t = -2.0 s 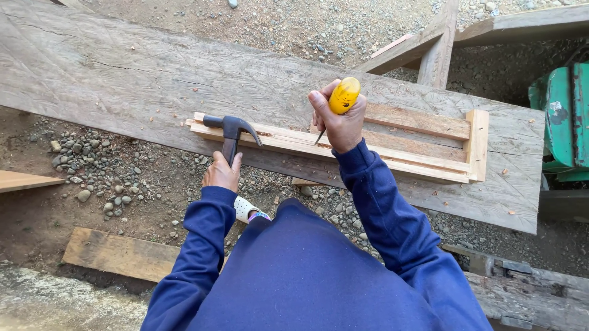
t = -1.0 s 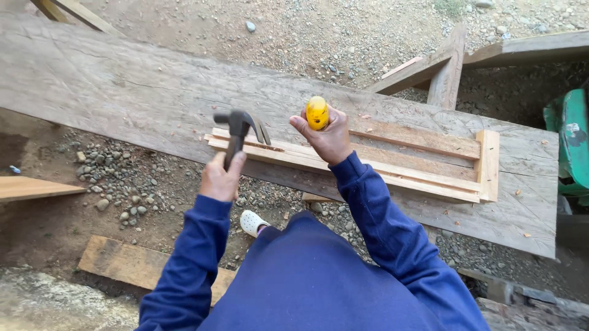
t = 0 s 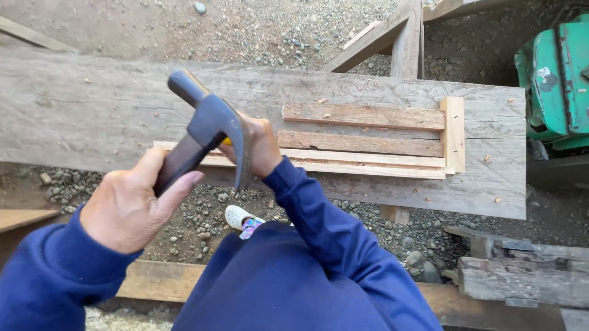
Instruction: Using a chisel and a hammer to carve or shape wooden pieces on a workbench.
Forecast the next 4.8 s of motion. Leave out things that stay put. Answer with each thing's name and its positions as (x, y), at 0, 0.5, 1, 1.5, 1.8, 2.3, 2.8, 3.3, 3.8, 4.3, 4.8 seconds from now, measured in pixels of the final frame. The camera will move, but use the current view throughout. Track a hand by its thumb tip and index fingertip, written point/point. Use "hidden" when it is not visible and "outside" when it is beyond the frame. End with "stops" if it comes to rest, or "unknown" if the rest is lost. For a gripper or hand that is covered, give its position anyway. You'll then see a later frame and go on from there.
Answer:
claw hammer: (197, 139) (174, 150) (156, 158) (91, 239) (183, 160) (215, 163) (214, 167) (214, 165) (194, 124) (309, 121) (313, 122)
yellow-handled chisel: (227, 142) (217, 135) (225, 132) (228, 140) (381, 122) (411, 127) (385, 124) (362, 124) (314, 118) (332, 128) (330, 132)
right hand: (215, 140)/(220, 123) (206, 142)/(215, 124) (206, 139)/(217, 122) (221, 148)/(225, 128) (354, 114)/(356, 119) (399, 115)/(392, 121) (368, 115)/(364, 119) (340, 116)/(343, 118) (282, 119)/(294, 119) (304, 123)/(307, 118) (303, 129)/(309, 103)

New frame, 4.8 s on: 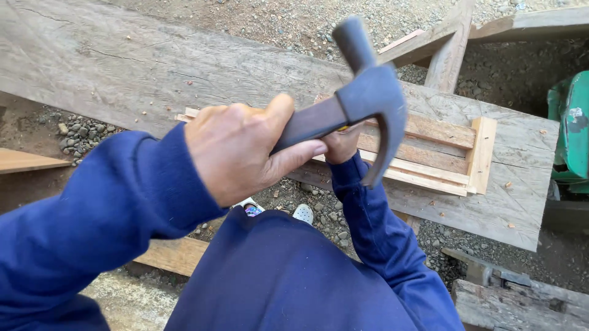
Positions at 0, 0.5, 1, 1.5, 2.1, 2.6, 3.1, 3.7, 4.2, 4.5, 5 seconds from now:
claw hammer: (336, 110) (317, 82) (308, 34) (290, 60) (284, 110) (270, 116) (209, 132) (210, 133) (208, 135) (203, 138) (202, 140)
yellow-handled chisel: (343, 129) (333, 115) (328, 112) (325, 110) (323, 115) (316, 121) (230, 140) (217, 133) (214, 148) (217, 150) (221, 151)
left hand: (314, 151)/(272, 130) (295, 139)/(250, 117) (295, 115)/(251, 93) (281, 128)/(240, 109) (277, 138)/(244, 128) (264, 157)/(238, 149) (216, 154)/(202, 156) (215, 158)/(200, 160) (208, 157)/(195, 155) (211, 159)/(198, 157) (214, 161)/(201, 160)
right hand: (317, 120)/(327, 97) (310, 116)/(314, 108) (303, 113)/(305, 113) (301, 113)/(306, 113) (295, 112)/(300, 102) (296, 112)/(297, 104) (227, 143)/(231, 128) (219, 141)/(228, 128) (204, 151)/(217, 137) (211, 155)/(223, 140) (209, 154)/(227, 141)

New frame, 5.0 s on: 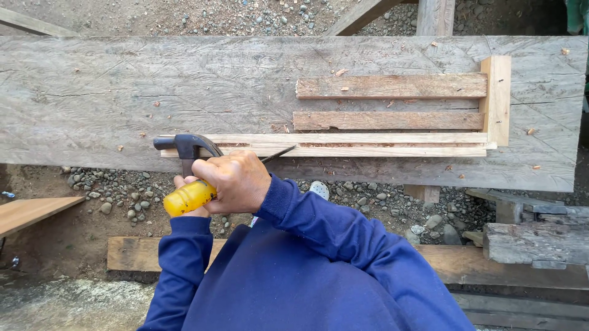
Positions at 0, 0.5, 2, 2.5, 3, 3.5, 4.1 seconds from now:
claw hammer: (189, 159) (186, 158) (189, 157) (188, 156) (189, 156) (178, 161) (260, 198)
yellow-handled chisel: (203, 192) (206, 193) (341, 82) (291, 149) (327, 171) (288, 146) (304, 149)
left hand: (208, 178)/(194, 179) (207, 181)/(192, 184) (202, 171)/(189, 185) (200, 170)/(190, 183) (202, 168)/(189, 182) (192, 180)/(184, 187) (256, 248)/(207, 218)
right hand: (192, 199)/(205, 181) (193, 198)/(207, 180) (309, 71)/(317, 85) (253, 153)/(268, 150) (293, 164)/(301, 165) (250, 154)/(265, 150) (262, 153)/(269, 143)

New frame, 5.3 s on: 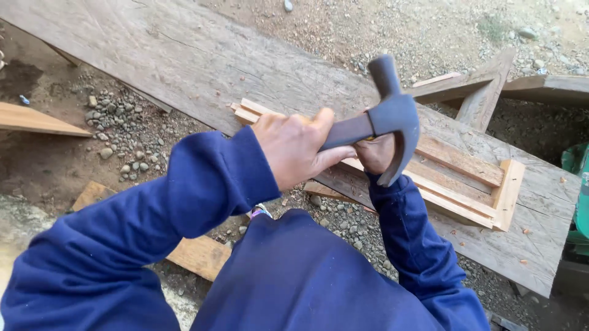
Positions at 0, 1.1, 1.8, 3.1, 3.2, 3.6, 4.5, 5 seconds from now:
claw hammer: (368, 124) (363, 84) (349, 123) (244, 140) (243, 143) (248, 131) (253, 140) (254, 141)
yellow-handled chisel: (370, 139) (362, 123) hidden (292, 115) (286, 113) (259, 144) (442, 137) (421, 143)
left hand: (351, 154)/(319, 131) (346, 133)/(308, 110) (337, 155)/(302, 135) (252, 152)/(230, 158) (252, 152)/(230, 158) (248, 154)/(232, 158) (260, 155)/(240, 161) (260, 155)/(239, 162)
right hand: (343, 129)/(349, 127) (338, 129)/(340, 122) (335, 132)/(342, 125) (282, 119)/(296, 109) (276, 117)/(291, 109) (264, 151)/(271, 141) (420, 123)/(423, 132) (399, 131)/(407, 139)

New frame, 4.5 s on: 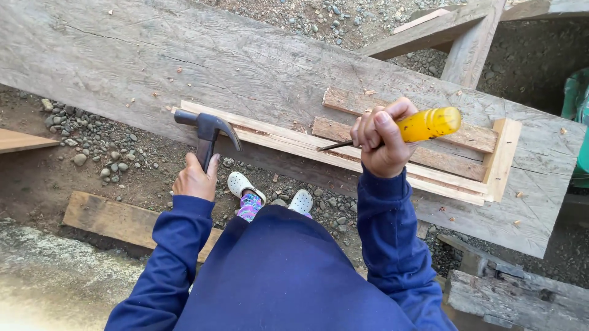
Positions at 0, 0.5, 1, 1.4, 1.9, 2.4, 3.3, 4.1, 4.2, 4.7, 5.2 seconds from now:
claw hammer: (206, 140) (207, 140) (207, 140) (206, 139) (206, 139) (205, 139) (183, 131) (243, 164) (258, 173) (264, 171) (238, 148)
yellow-handled chisel: (412, 128) (384, 142) (386, 134) (362, 124) (356, 125) (296, 112) (292, 131) (296, 142) (301, 149) (309, 149) (307, 129)
left hand: (217, 156)/(196, 166) (217, 156)/(196, 166) (216, 156)/(197, 166) (216, 155)/(196, 165) (216, 155)/(197, 165) (215, 154)/(196, 164) (197, 157)/(192, 167) (238, 217)/(202, 195) (245, 216)/(210, 197) (252, 219)/(220, 195) (237, 217)/(198, 191)
right hand: (383, 113)/(389, 122) (357, 129)/(368, 137) (353, 120)/(364, 126) (329, 113)/(343, 119) (318, 116)/(331, 122) (266, 120)/(282, 116) (261, 150)/(276, 138) (268, 154)/(274, 130) (272, 154)/(274, 129) (280, 149)/(281, 129) (279, 146)/(288, 135)

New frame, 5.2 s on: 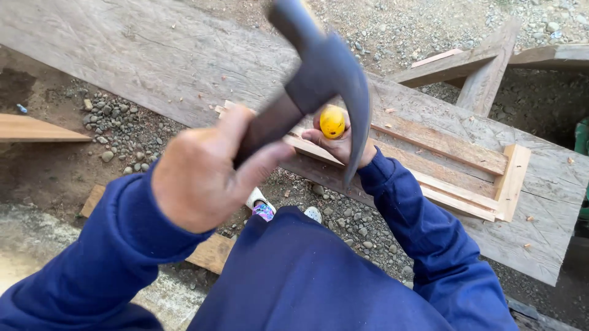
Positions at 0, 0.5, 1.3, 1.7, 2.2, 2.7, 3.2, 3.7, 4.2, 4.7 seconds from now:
claw hammer: (293, 101) (262, 86) (249, 127) (205, 138) (216, 141) (210, 140) stops
yellow-handled chisel: (332, 125) (322, 127) (313, 126) (263, 143) (257, 127) (244, 142) (258, 154) (254, 159) (256, 159) (259, 159)
left hand: (287, 154)/(256, 137) (279, 148)/(248, 133) (254, 156)/(234, 157) (215, 153)/(198, 164) (224, 154)/(205, 162) (212, 166)/(205, 161) (217, 157)/(198, 163) (224, 158)/(202, 162) stops
right hand: (306, 138)/(315, 129) (304, 141)/(312, 128) (294, 136)/(298, 121) (254, 152)/(266, 138) (253, 135)/(265, 126) (242, 147)/(256, 134) (255, 160)/(267, 146) (251, 165)/(256, 148) (253, 166)/(261, 149) (254, 164)/(267, 149)

